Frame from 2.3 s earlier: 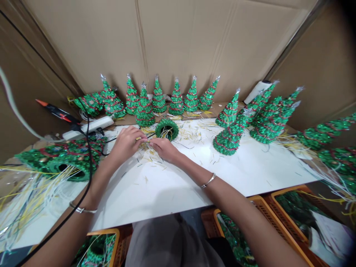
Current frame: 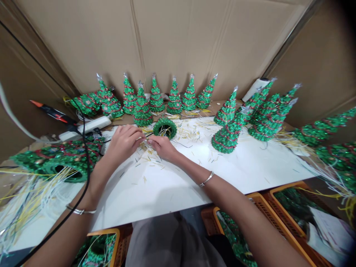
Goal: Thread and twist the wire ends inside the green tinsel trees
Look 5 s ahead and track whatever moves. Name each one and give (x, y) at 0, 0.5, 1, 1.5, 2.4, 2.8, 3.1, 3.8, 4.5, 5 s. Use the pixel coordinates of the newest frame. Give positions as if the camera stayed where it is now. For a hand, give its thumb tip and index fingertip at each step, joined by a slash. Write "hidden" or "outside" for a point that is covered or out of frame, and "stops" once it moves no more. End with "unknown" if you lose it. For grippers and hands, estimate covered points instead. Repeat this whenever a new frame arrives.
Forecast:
thin wire ends: (146, 137) (145, 137) (146, 137) (146, 137) (146, 137) (145, 137) (145, 138) (151, 132) (152, 133) (147, 136)
left hand: (144, 139)/(145, 139) (139, 135)/(139, 136) (141, 131)/(142, 133) (145, 133)/(142, 134) (145, 135)/(142, 136) (144, 134)/(141, 136) (135, 129)/(132, 130) (147, 139)/(150, 130) (148, 137)/(148, 135) (140, 133)/(138, 134)
right hand: (150, 141)/(148, 146) (151, 141)/(148, 146) (150, 138)/(149, 144) (150, 139)/(149, 144) (150, 139)/(150, 145) (149, 139)/(149, 145) (151, 139)/(149, 144) (154, 134)/(153, 141) (153, 135)/(153, 143) (153, 139)/(152, 144)

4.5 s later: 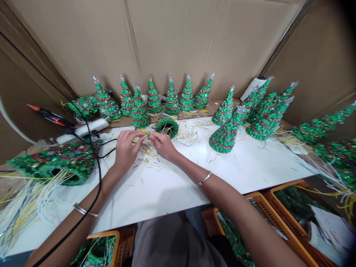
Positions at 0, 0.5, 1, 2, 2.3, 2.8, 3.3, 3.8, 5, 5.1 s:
left hand: (144, 138)/(145, 136) (136, 135)/(135, 135) (142, 137)/(143, 136) (142, 134)/(143, 138) (143, 136)/(144, 139) (147, 138)/(145, 142) (131, 132)/(132, 131) (141, 136)/(144, 136) (143, 137)/(143, 141) (143, 138)/(142, 141)

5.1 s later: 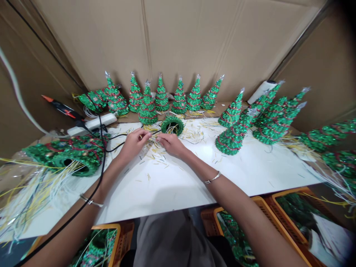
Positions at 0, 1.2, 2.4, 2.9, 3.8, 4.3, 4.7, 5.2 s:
left hand: (152, 134)/(151, 138) (149, 136)/(147, 140) (148, 134)/(148, 134) (151, 136)/(153, 134) (151, 132)/(154, 131) (151, 133)/(154, 130) (153, 135)/(153, 135) (142, 129)/(142, 131)

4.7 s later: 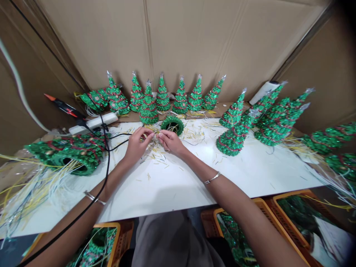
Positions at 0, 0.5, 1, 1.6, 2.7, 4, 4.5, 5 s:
left hand: (154, 134)/(153, 135) (142, 129)/(142, 131) (156, 139)/(161, 134) (150, 138)/(157, 132) (152, 138)/(157, 137) (153, 136)/(156, 138) (152, 138)/(156, 137) (156, 141)/(154, 142)
right hand: (158, 132)/(157, 138) (157, 135)/(158, 141) (157, 137)/(162, 145) (158, 139)/(162, 145) (158, 138)/(159, 143) (161, 138)/(156, 140) stops

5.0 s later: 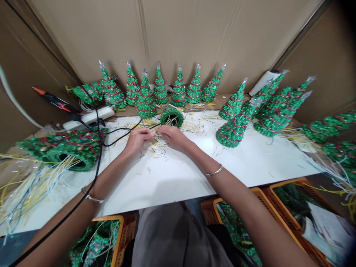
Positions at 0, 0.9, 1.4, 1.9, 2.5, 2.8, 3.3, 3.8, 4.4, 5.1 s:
left hand: (155, 134)/(153, 136) (153, 131)/(154, 127) (154, 129)/(153, 132) (154, 134)/(154, 134) (154, 131)/(154, 129) (153, 130)/(153, 132) (155, 133)/(154, 133) (154, 130)/(154, 127) (154, 132)/(153, 135) (156, 135)/(154, 135)

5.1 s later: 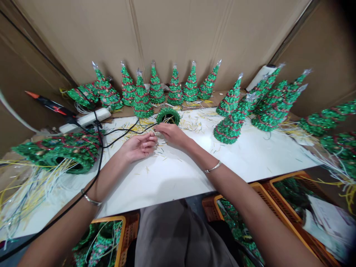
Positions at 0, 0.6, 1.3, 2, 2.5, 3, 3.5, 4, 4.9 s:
small green tinsel tree: (168, 117) (168, 117) (168, 117) (167, 116) (173, 113) (171, 110) (178, 99) (166, 99) (169, 94)
thin wire ends: (155, 133) (158, 136) (158, 135) (162, 126) hidden hidden hidden hidden hidden
left hand: (152, 135)/(151, 134) (156, 137)/(154, 137) (156, 138)/(156, 137) (149, 130)/(150, 132) (145, 128)/(147, 129) (142, 85)/(142, 89) (170, 60)/(166, 71) (165, 70)/(162, 76) (169, 127)/(167, 126)
right hand: (158, 131)/(152, 132) (156, 132)/(158, 136) (157, 133)/(158, 134) (171, 117)/(168, 115) (180, 114)/(180, 111) (194, 110)/(185, 110) (197, 111)/(191, 110) (194, 109)/(197, 108) (245, 95)/(244, 100)

